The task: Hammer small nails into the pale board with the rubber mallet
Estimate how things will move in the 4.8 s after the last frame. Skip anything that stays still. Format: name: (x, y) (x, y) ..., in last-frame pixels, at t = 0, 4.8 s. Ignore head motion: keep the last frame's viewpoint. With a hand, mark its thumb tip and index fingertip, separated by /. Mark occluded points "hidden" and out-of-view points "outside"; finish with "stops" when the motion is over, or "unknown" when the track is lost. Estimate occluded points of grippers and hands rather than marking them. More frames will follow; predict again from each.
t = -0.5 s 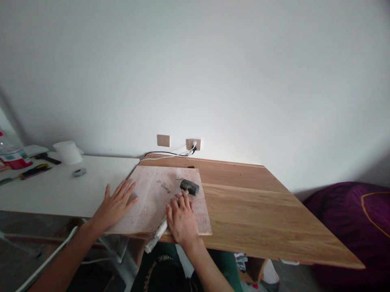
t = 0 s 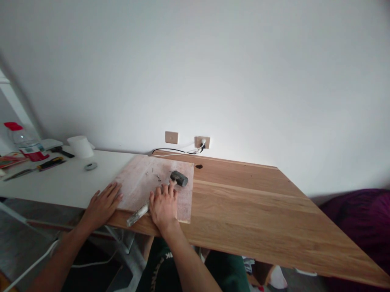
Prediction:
right hand: (152, 193)/(155, 192) (212, 283)/(208, 274)

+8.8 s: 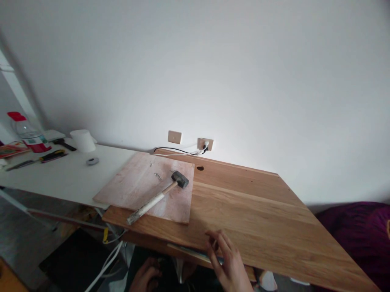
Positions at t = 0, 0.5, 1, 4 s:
pale wooden board: (152, 184) (152, 184) (152, 184) (198, 196)
right hand: (209, 244)/(204, 234) (206, 235)/(202, 231) (203, 231)/(199, 224) (228, 176)/(224, 175)

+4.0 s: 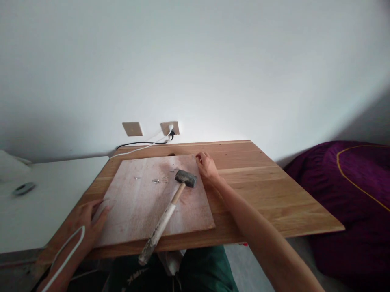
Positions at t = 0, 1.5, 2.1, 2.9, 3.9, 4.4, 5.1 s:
pale wooden board: (155, 196) (160, 194) (167, 185) stops
rubber mallet with white handle: (172, 208) (185, 209) (191, 193) (211, 187) (213, 171) (211, 172) (209, 175)
left hand: (103, 208)/(100, 203) (129, 182)/(128, 182) (128, 184)/(129, 182) (128, 185)/(129, 182) (144, 177)/(142, 175) stops
right hand: (198, 159)/(194, 158) (188, 184)/(184, 172) (191, 166)/(188, 160) (199, 175)/(197, 171) (203, 152)/(206, 155) (200, 157)/(204, 160) (198, 157)/(203, 160)

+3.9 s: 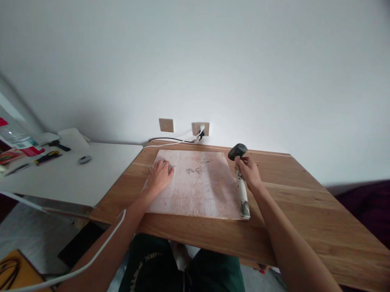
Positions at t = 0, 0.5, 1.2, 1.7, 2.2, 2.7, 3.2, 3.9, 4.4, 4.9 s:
rubber mallet with white handle: (241, 178) (238, 179) (236, 182) (234, 183) (236, 185) (235, 184) (234, 186) (232, 187) (233, 186) (234, 184)
right hand: (234, 156)/(236, 160) (230, 161)/(233, 165) (228, 160)/(231, 165) (228, 160)/(230, 165) (227, 162)/(229, 166) (226, 160)/(229, 165) stops

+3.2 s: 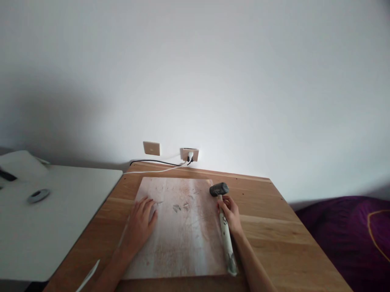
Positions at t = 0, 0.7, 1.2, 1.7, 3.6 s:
rubber mallet with white handle: (224, 224) (225, 222) (225, 224) (226, 222) (223, 213)
left hand: (155, 210)/(156, 203) (157, 209)/(156, 200) (159, 211)/(160, 200) (158, 208)/(157, 198) (164, 209)/(162, 194)
right hand: (219, 199)/(220, 201) (221, 199)/(219, 200) (220, 199)/(220, 201) (221, 199)/(221, 200) (211, 195)/(209, 196)

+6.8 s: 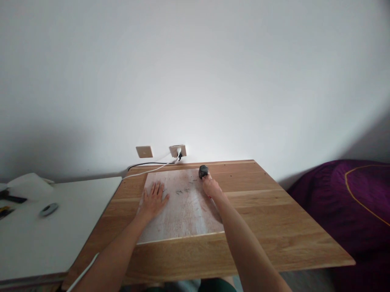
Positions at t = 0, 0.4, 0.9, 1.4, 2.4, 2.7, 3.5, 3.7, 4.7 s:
rubber mallet with white handle: hidden (213, 192) (214, 196) (215, 196) (216, 197) (217, 196) (217, 197) (217, 198) (223, 206)
left hand: (167, 195)/(163, 184) (167, 200)/(162, 189) (191, 185)/(195, 184) (194, 187)/(197, 191) (196, 174)/(197, 173) (193, 171)/(192, 171) (197, 171)/(197, 171) (198, 173)/(198, 173) (199, 180)/(202, 178)

